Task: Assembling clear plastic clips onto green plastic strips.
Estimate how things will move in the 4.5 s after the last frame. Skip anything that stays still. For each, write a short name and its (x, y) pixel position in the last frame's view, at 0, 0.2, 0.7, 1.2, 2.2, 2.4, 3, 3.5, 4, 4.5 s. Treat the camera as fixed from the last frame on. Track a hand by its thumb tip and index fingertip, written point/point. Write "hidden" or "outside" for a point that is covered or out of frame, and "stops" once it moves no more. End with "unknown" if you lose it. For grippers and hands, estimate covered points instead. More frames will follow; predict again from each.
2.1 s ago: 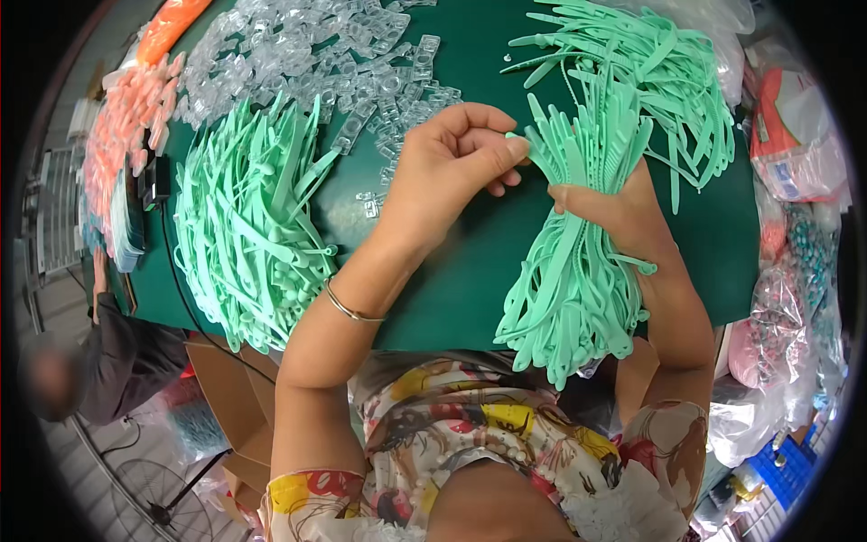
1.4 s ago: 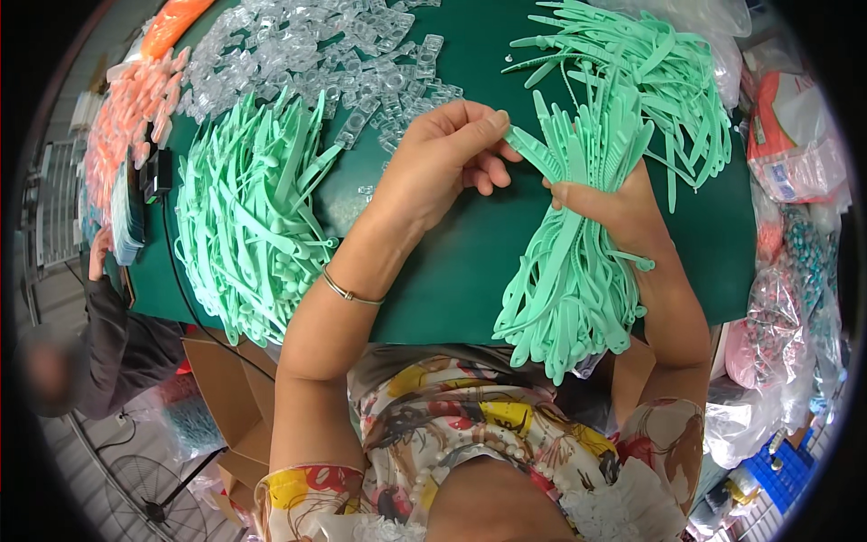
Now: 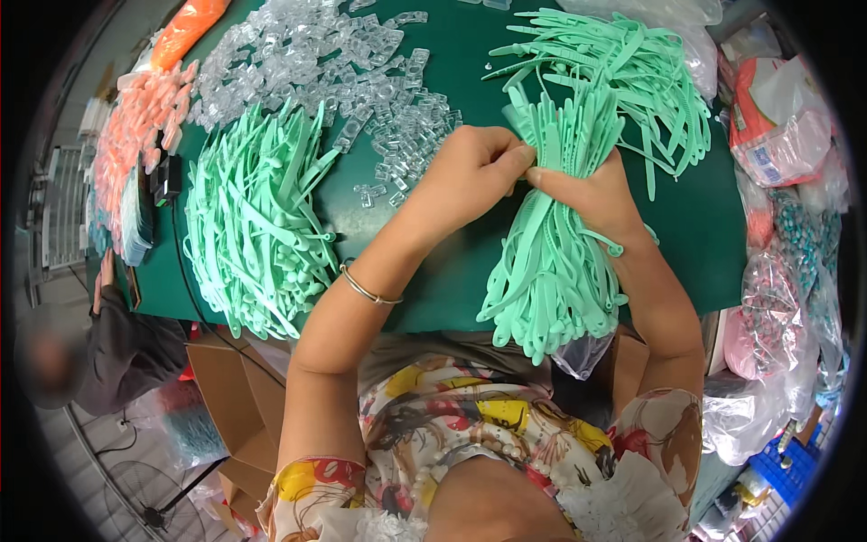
clear plastic clip: (531, 157) (531, 156) (507, 135) (499, 134) (499, 134) (498, 134) (498, 135) (499, 136) hidden hidden
clear plastic clip: hidden hidden hidden hidden (478, 120) (477, 115) (496, 131) (502, 153) (527, 158) hidden
left hand: (532, 154)/(517, 171) (530, 146)/(520, 171) (495, 114)/(482, 134) (475, 153)/(478, 134) (476, 123)/(467, 132) (467, 112)/(472, 123) (486, 123)/(487, 136) (491, 142)/(475, 141) (526, 154)/(516, 172) (496, 127)/(497, 144)
right hand: (535, 172)/(538, 138) (535, 170)/(540, 138) (547, 158)/(554, 132) (547, 163)/(547, 136) (542, 165)/(545, 138) (540, 172)/(545, 140) (537, 176)/(537, 142) (537, 166)/(539, 139) stops

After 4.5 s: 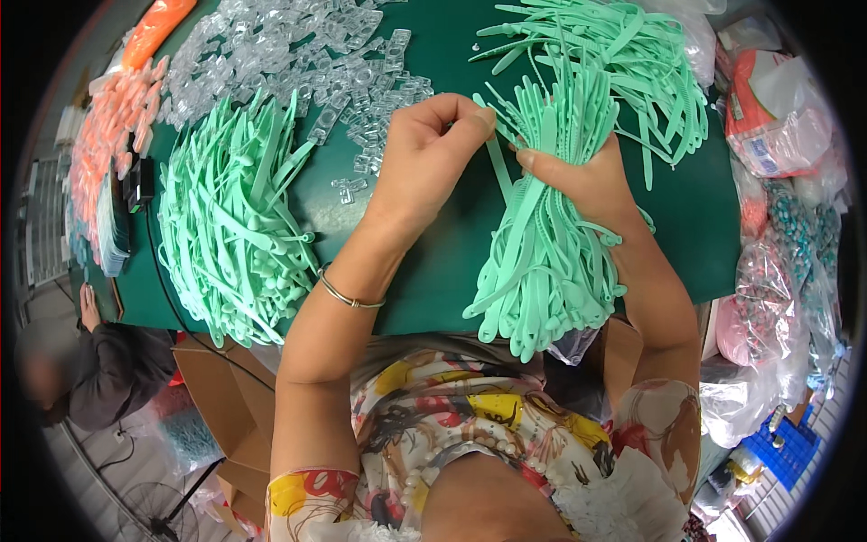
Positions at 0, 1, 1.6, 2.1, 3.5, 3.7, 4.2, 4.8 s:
clear plastic clip: hidden hidden hidden (480, 123) (492, 131) (520, 141) (511, 152) (516, 140)
left hand: (490, 114)/(490, 132) (443, 148)/(439, 131) (433, 154)/(431, 134) (473, 131)/(470, 123) (486, 119)/(470, 129) (514, 134)/(501, 151) (512, 136)/(496, 156) (482, 99)/(483, 122)
right hand: (528, 154)/(534, 128) (549, 145)/(543, 124) (541, 147)/(541, 124) (538, 155)/(540, 111) (526, 149)/(525, 116) (527, 152)/(531, 117) stops

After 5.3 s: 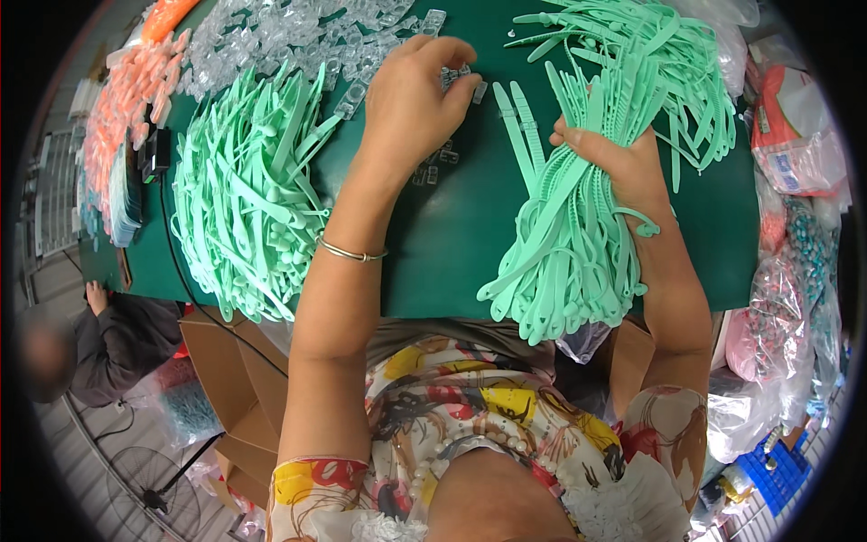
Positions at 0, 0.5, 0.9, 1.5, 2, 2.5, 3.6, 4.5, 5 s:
clear plastic clip: hidden hidden (483, 94) (509, 83) (534, 100) (543, 125) (509, 110) (550, 127) (548, 124)
left hand: (469, 74)/(464, 58) (485, 102)/(476, 88) (474, 102)/(468, 88) (501, 83)/(503, 95) (525, 100)/(512, 111) (543, 121)/(519, 135) (500, 96)/(485, 112) (550, 117)/(543, 135) (522, 81)/(513, 101)
right hand: (572, 133)/(571, 101) (569, 135)/(563, 106) (567, 134)/(560, 107) (557, 141)/(560, 102) (554, 143)/(556, 102) (556, 141)/(561, 104) (568, 135)/(578, 99) (557, 142)/(562, 104) (560, 135)/(564, 105)

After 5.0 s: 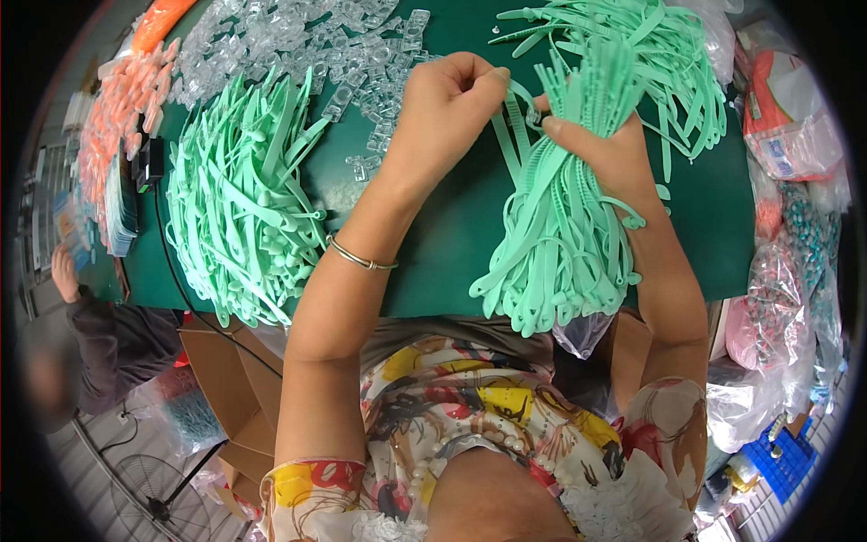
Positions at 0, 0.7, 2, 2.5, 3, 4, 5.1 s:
clear plastic clip: hidden hidden (521, 106) (524, 109) (527, 124) (533, 123) hidden
left hand: (506, 76)/(497, 96) (469, 98)/(462, 83) (516, 99)/(515, 107) (521, 109)/(512, 118) (523, 119)/(518, 132) (530, 121)/(519, 113) (455, 83)/(453, 66)

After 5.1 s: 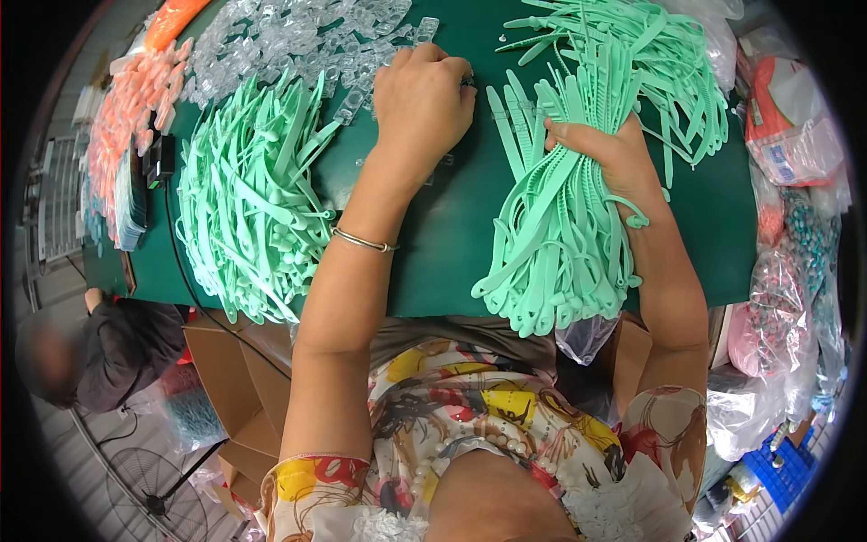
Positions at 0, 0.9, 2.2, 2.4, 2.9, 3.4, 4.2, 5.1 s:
clear plastic clip: hidden (500, 80) (519, 94) (519, 94) (519, 103) (531, 116) (530, 109) (541, 117)
left hand: (463, 89)/(462, 72) (497, 90)/(489, 79) (515, 92)/(517, 96) (513, 92)/(516, 95) (512, 107)/(512, 104) (521, 117)/(514, 113) (527, 104)/(518, 124) (530, 110)/(524, 78)
right hand: (562, 127)/(556, 110) (558, 125)/(556, 111) (551, 138)/(550, 102) (551, 139)/(549, 104) (551, 135)/(544, 104) (549, 132)/(545, 100) (543, 136)/(550, 101) (558, 117)/(557, 102)

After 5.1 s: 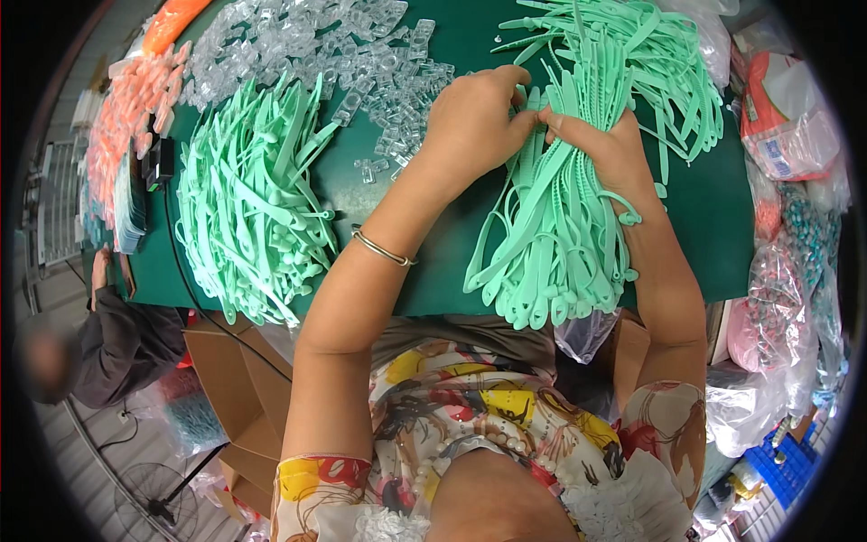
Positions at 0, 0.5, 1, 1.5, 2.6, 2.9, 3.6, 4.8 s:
clear plastic clip: hidden hidden hidden hidden (534, 93) (538, 112) (538, 117) hidden
left hand: (526, 110)/(519, 78) (531, 115)/(525, 77) (545, 112)/(538, 86) (463, 83)/(464, 70) (531, 91)/(534, 91) (533, 108)/(525, 113) (537, 115)/(523, 134) (440, 124)/(438, 111)
right hand: (553, 116)/(552, 102) (557, 118)/(553, 98) (562, 113)/(560, 90) (564, 122)/(557, 98) (552, 131)/(546, 106) (549, 129)/(548, 108) (536, 138)/(546, 97) (562, 118)/(557, 98)

